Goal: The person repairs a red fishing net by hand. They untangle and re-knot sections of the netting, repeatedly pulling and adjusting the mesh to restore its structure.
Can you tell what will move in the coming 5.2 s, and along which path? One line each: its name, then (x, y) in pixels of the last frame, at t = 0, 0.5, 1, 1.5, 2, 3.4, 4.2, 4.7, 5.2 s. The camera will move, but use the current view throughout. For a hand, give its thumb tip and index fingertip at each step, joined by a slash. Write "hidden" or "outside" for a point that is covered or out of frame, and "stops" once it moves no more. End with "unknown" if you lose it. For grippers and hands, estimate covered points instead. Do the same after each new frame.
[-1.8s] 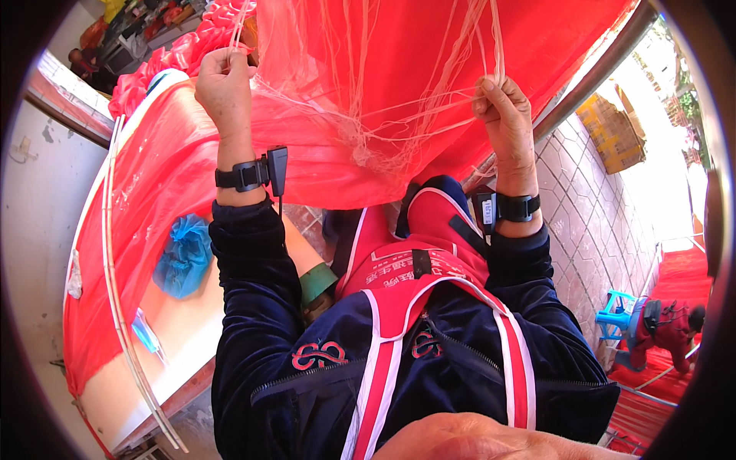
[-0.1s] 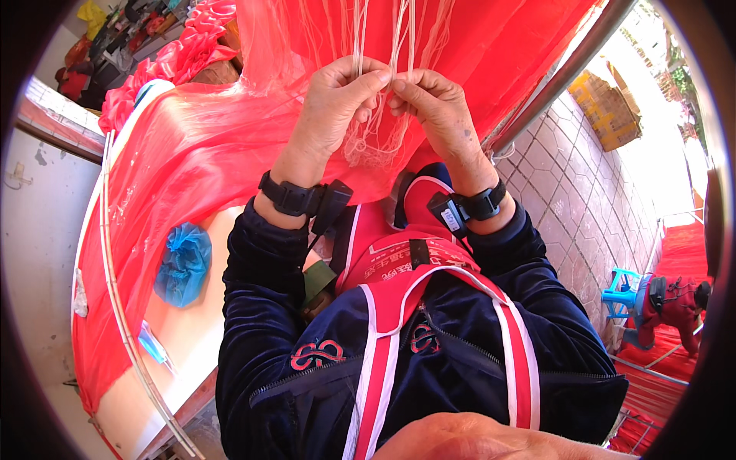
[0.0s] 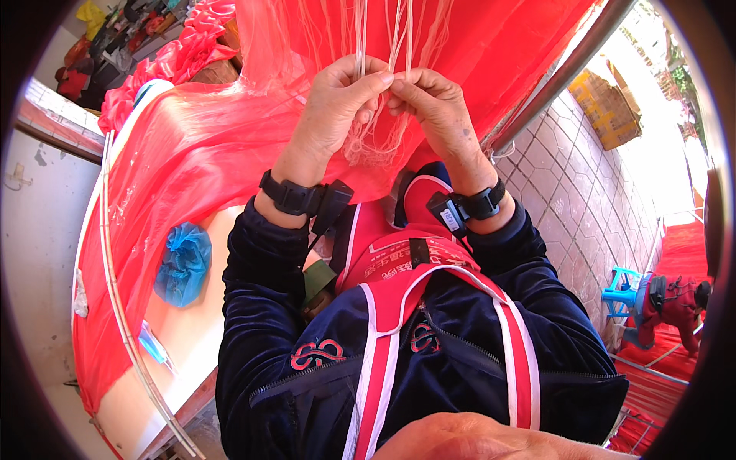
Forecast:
tangled bundle of pale net strings: (375, 127) (375, 129) (377, 130) (374, 125) (368, 119) (371, 128) (366, 125) (338, 133) (333, 146)
left hand: (382, 75)/(385, 75) (391, 79)/(389, 78) (393, 83)/(390, 82) (371, 71)/(369, 69) (256, 50)/(252, 48) (379, 69)/(381, 73) (370, 64)/(374, 65) (310, 47)/(313, 34) (266, 43)/(272, 47)
right hand: (400, 82)/(392, 81) (408, 75)/(398, 75) (409, 70)/(398, 71) (424, 67)/(415, 68) (488, 76)/(483, 79) (404, 83)/(388, 78) (402, 48)/(389, 48) (452, 67)/(431, 65) (498, 91)/(463, 73)

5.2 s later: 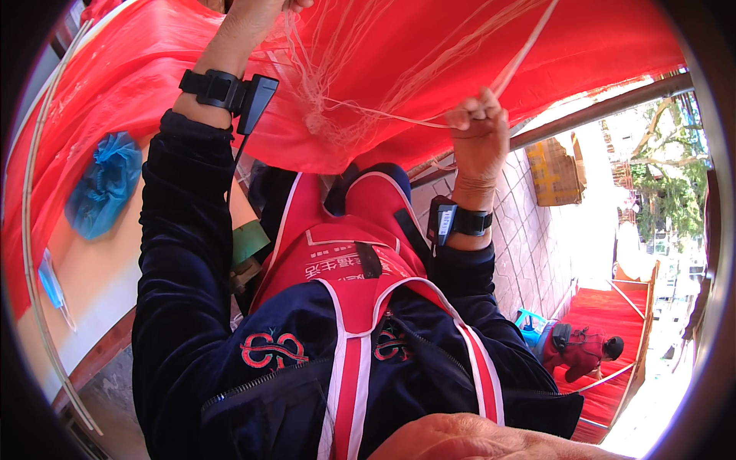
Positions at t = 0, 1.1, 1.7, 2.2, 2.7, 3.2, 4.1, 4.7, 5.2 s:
tangled bundle of pale net strings: (328, 98) (371, 114) (366, 117) (364, 118) (365, 103) (353, 96) (314, 104) (332, 113) (337, 110)
left hand: outside (430, 78)/(423, 81) (432, 78)/(424, 82) (429, 76)/(421, 79) (406, 57)/(401, 59) outside/(345, 3) outside/(328, 2) (323, 91)/(324, 91) (315, 105)/(313, 104)
right hand: (505, 113)/(480, 86) (427, 90)/(425, 65) (424, 89)/(425, 64) (417, 95)/(414, 90) (435, 95)/(428, 89) (442, 102)/(431, 96) (398, 111)/(396, 97) (379, 108)/(383, 104) (375, 104)/(383, 98)

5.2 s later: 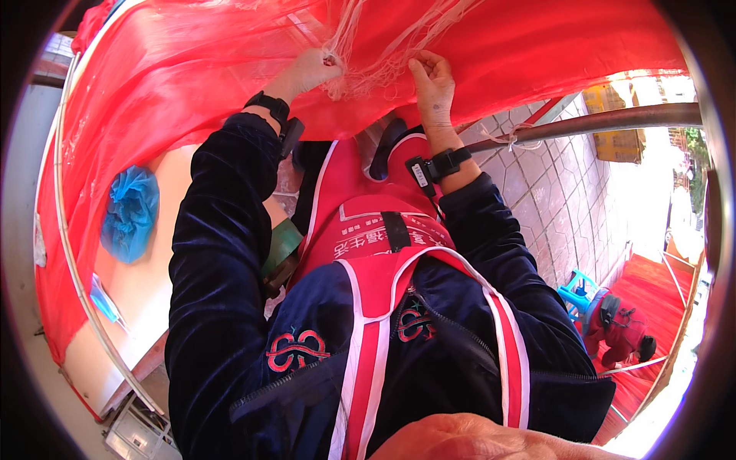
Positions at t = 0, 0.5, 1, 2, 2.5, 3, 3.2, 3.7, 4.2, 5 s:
tangled bundle of pale net strings: (366, 74) (364, 81) (355, 82) (374, 111) (404, 112) (402, 84) (427, 147) (420, 122) (398, 103) (376, 107)
left hand: (340, 71)/(338, 69) (343, 81)/(339, 65) (349, 88)/(349, 88) (327, 54)/(326, 55) (300, 27)/(304, 38) (303, 1)/(330, 17) outside/(331, 1) (410, 35)/(430, 34) (438, 44)/(430, 55) (387, 3)/(398, 18)
right hand: (409, 62)/(418, 54) (384, 73)/(392, 63) (365, 75)/(362, 72) (427, 81)/(408, 87) (531, 111)/(488, 89) (520, 131)/(490, 122) (546, 92)/(499, 90) (475, 63)/(456, 62) (486, 80)/(450, 52) (416, 126)/(408, 120)

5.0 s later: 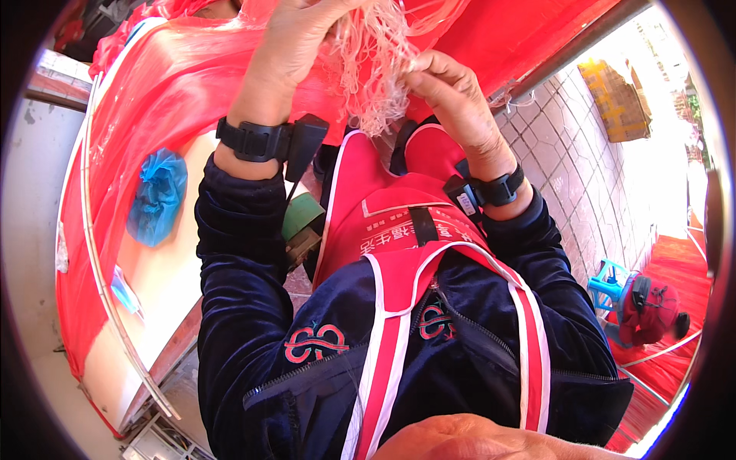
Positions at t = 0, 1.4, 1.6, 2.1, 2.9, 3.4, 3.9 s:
tangled bundle of pale net strings: (374, 63) (366, 56) (367, 52) (363, 64) (397, 55) (455, 95) (426, 102)
left hand: outside outside outside outside outside (406, 27)/(414, 35) (421, 53)/(426, 60)
right hand: (410, 79)/(402, 74) (432, 71)/(422, 77) (433, 61)/(418, 64) (386, 103)/(383, 78) (469, 91)/(452, 96) (518, 123)/(497, 123) (463, 143)/(458, 132)

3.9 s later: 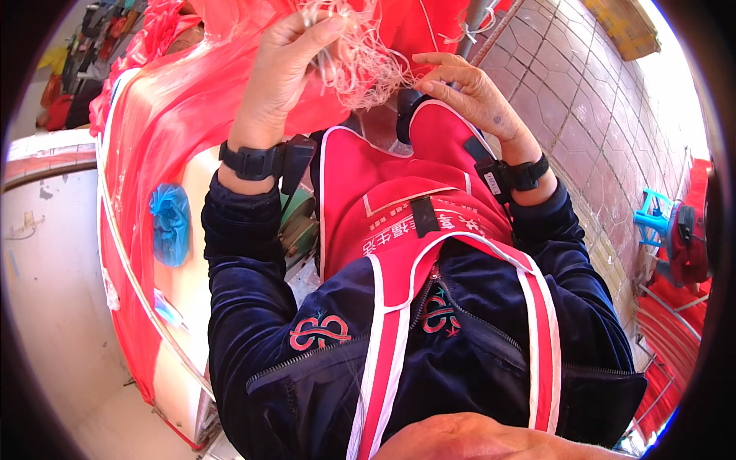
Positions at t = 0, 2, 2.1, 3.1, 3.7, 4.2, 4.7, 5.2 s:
tangled bundle of pale net strings: (362, 63) (377, 101) (379, 100) (461, 69) (494, 58) (455, 76) (465, 79) (414, 78)
left hand: (326, 20)/(338, 23) (389, 38)/(407, 45) (387, 37)/(406, 43) (353, 110)/(345, 104) (358, 123)/(356, 116) (411, 104)/(413, 104) (361, 99)/(363, 99) (340, 40)/(361, 31)
right hand: (426, 91)/(419, 81) (388, 98)/(373, 85) (392, 99)/(379, 89) (481, 77)/(457, 67) (574, 44)/(549, 31) (534, 49)/(498, 50) (534, 70)/(495, 65) (478, 70)/(450, 74)

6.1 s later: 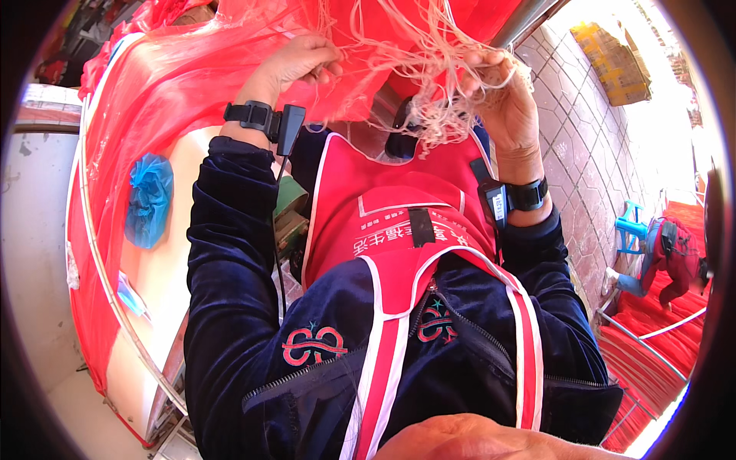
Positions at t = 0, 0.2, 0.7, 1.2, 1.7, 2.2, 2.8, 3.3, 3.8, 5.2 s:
tangled bundle of pale net strings: (443, 90) (455, 79) (452, 110) (428, 109) (428, 104) (403, 107) (377, 93) (373, 102) (390, 79) (375, 87)
left hand: (338, 45)/(341, 52) (360, 65)/(360, 71) (375, 54)/(380, 75) (356, 49)/(366, 56) (362, 71)/(368, 76) (344, 58)/(349, 63) (341, 63)/(353, 69) (318, 46)/(336, 48) (307, 35)/(322, 30) (365, 74)/(370, 83)
right hand: (514, 65)/(489, 60) (521, 83)/(496, 77) (522, 125)/(493, 125) (476, 110)/(446, 109) (454, 103)/(448, 92) (436, 132)/(425, 109) (419, 84)/(433, 61) (404, 92)/(391, 83) (422, 91)/(415, 87) (383, 73)/(374, 75)

